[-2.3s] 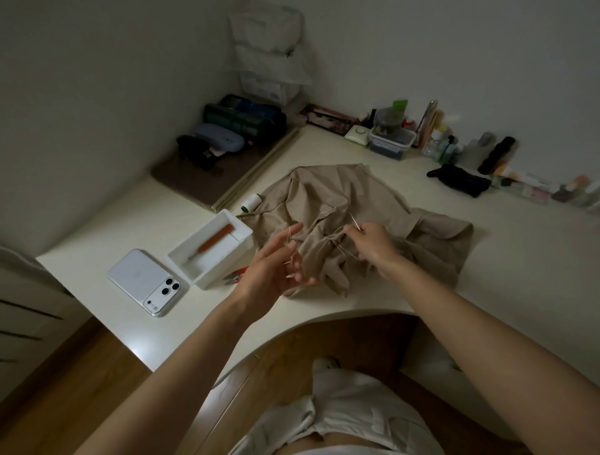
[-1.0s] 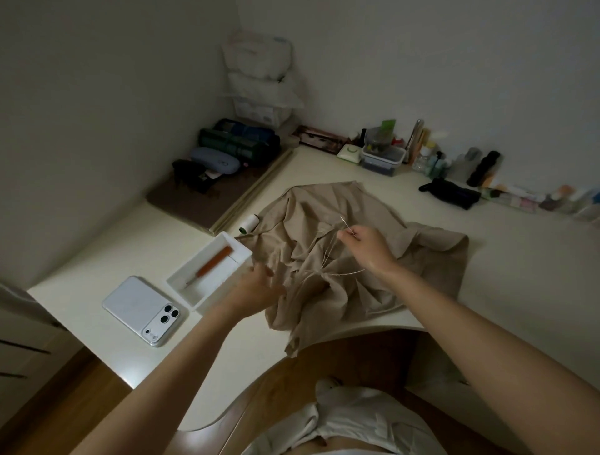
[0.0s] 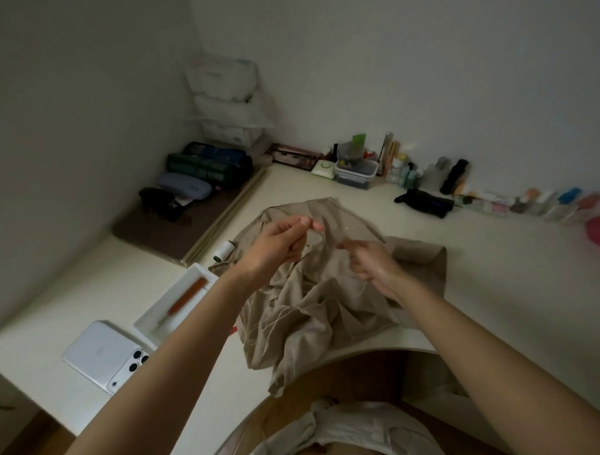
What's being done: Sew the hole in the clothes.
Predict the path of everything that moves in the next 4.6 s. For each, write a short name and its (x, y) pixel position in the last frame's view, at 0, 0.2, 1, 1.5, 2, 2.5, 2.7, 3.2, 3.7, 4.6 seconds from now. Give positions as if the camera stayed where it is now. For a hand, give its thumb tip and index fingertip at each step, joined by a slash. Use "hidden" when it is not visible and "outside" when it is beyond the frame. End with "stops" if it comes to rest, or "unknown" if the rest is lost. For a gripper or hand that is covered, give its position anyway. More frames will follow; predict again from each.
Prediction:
sewing needle with white thread: (345, 235) (312, 252) (377, 227) (367, 236) (319, 264) (342, 253) (365, 258) (324, 271) (314, 275) (310, 278)
left hand: (305, 218)/(323, 229) (310, 213)/(327, 224) (315, 262)/(324, 273) (315, 231)/(323, 236) (311, 237)/(319, 239) (300, 300)/(301, 286) (288, 285)/(295, 280) (296, 274)/(300, 277) (292, 272)/(294, 277) (295, 269)/(293, 280)
right hand: (341, 240)/(334, 247) (301, 261)/(295, 266) (359, 236)/(358, 237) (360, 244)/(357, 253) (306, 269)/(304, 275) (335, 264)/(337, 274) (358, 269)/(359, 274) (328, 263)/(321, 268) (320, 267)/(316, 274) (316, 272)/(312, 278)

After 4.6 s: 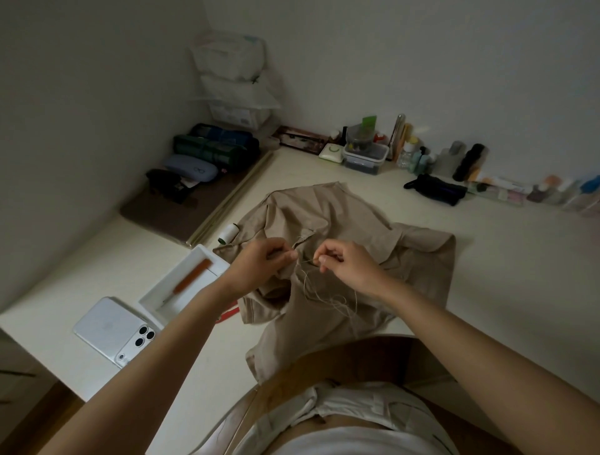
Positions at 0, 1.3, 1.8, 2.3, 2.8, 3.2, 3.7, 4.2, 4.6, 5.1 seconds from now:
beige shirt: (333, 270) (334, 265) stops
sewing needle with white thread: (310, 262) (304, 259) (302, 249) (302, 247) (319, 260) (330, 262) (305, 265) (304, 257) (311, 268) (305, 262)
left hand: (295, 253)/(293, 264) (298, 258)/(301, 267) (298, 253)/(303, 264) (303, 250)/(308, 260) (272, 247)/(277, 255) (280, 247)/(284, 257) (291, 252)/(292, 262) (302, 252)/(304, 263) (284, 246)/(288, 255) (289, 248)/(293, 257)
right hand: (317, 256)/(312, 262) (306, 261)/(299, 262) (307, 249)/(300, 244) (300, 248)/(294, 244) (320, 267)/(312, 284) (325, 263)/(329, 269) (304, 265)/(311, 274) (301, 261)/(306, 260) (310, 270)/(318, 278) (302, 264)/(306, 270)

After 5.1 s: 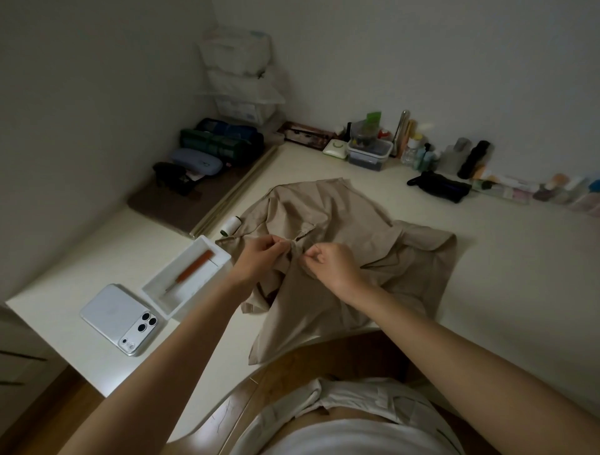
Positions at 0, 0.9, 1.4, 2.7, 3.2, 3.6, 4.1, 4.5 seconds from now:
sewing needle with white thread: (303, 254) (294, 247) (296, 241) (302, 250) (301, 287) (306, 245) (349, 244) (341, 252)
left hand: (287, 240)/(291, 249) (281, 232)/(285, 241) (286, 237)/(289, 244) (284, 229)/(287, 239) (281, 227)/(284, 236) (298, 241)/(297, 244) (270, 264)/(266, 273) (268, 242)/(265, 260)
right hand: (300, 256)/(304, 261) (289, 259)/(297, 252) (302, 241)/(303, 251) (304, 254)/(304, 260) (303, 286)/(296, 287) (303, 250)/(305, 258) (348, 240)/(350, 252) (338, 249)/(342, 262)

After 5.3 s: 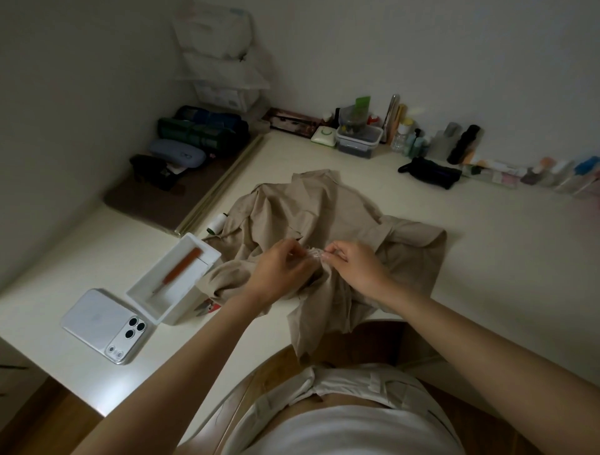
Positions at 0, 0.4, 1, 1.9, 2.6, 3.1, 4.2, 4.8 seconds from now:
sewing needle with white thread: (321, 252) (318, 251) (305, 253) (298, 251) (288, 273) (298, 254) (294, 251) (301, 255)
left hand: (314, 256)/(304, 257) (299, 256)/(298, 258) (292, 253)/(289, 256) (280, 246)/(279, 249) (281, 245)/(278, 249) (284, 250)/(283, 244) (282, 243)/(285, 250) (277, 256)/(273, 257)
right hand: (322, 253)/(326, 262) (321, 252)/(321, 254) (304, 255)/(308, 260) (302, 251)/(304, 254) (286, 280)/(291, 281) (295, 255)/(300, 256) (301, 254)/(297, 256) (300, 257)/(309, 266)

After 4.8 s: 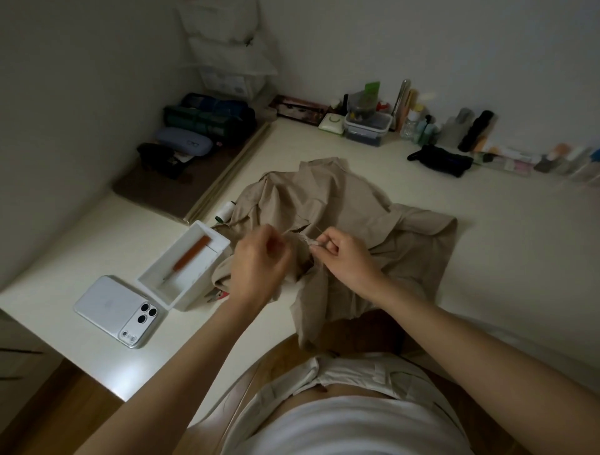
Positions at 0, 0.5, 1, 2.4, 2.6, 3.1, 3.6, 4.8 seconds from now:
sewing needle with white thread: (311, 242) (305, 243) (307, 233) (314, 233) (322, 221) (330, 224) (336, 205) (328, 235)
left hand: (288, 242)/(284, 243) (300, 251)/(305, 253) (296, 247)/(304, 247) (293, 236)/(291, 253) (294, 236)/(296, 252) (294, 238)/(298, 247) (283, 231)/(297, 242) (251, 222)/(265, 232)
right hand: (310, 244)/(319, 252) (306, 246)/(308, 244) (308, 228)/(305, 241) (316, 228)/(316, 239) (318, 219)/(313, 234) (307, 228)/(302, 235) (327, 206)/(323, 220) (305, 242)/(308, 239)

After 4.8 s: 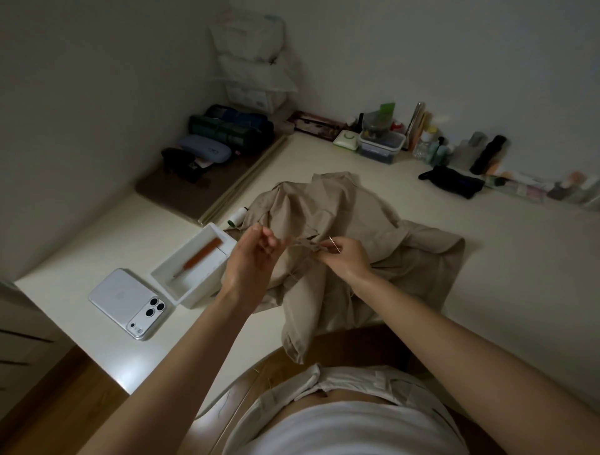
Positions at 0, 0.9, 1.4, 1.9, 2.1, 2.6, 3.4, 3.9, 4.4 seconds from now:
sewing needle with white thread: (335, 245) (348, 223) (353, 221) (321, 229) (317, 230) (332, 284) (309, 229) (327, 243) hidden
left hand: (262, 226)/(273, 236) (314, 245)/(310, 222) (314, 231)/(314, 241) (311, 224)/(318, 237) (307, 224)/(312, 234) (293, 209)/(300, 221) (300, 219)/(311, 233) (303, 221)/(311, 241) (300, 219)/(307, 230)
right hand: (311, 250)/(315, 248) (332, 240)/(337, 231) (346, 235)/(345, 226) (316, 229)/(317, 235) (322, 233)/(321, 240) (326, 288)/(330, 295) (304, 231)/(309, 237) (325, 246)/(326, 252) (321, 247)/(328, 239)

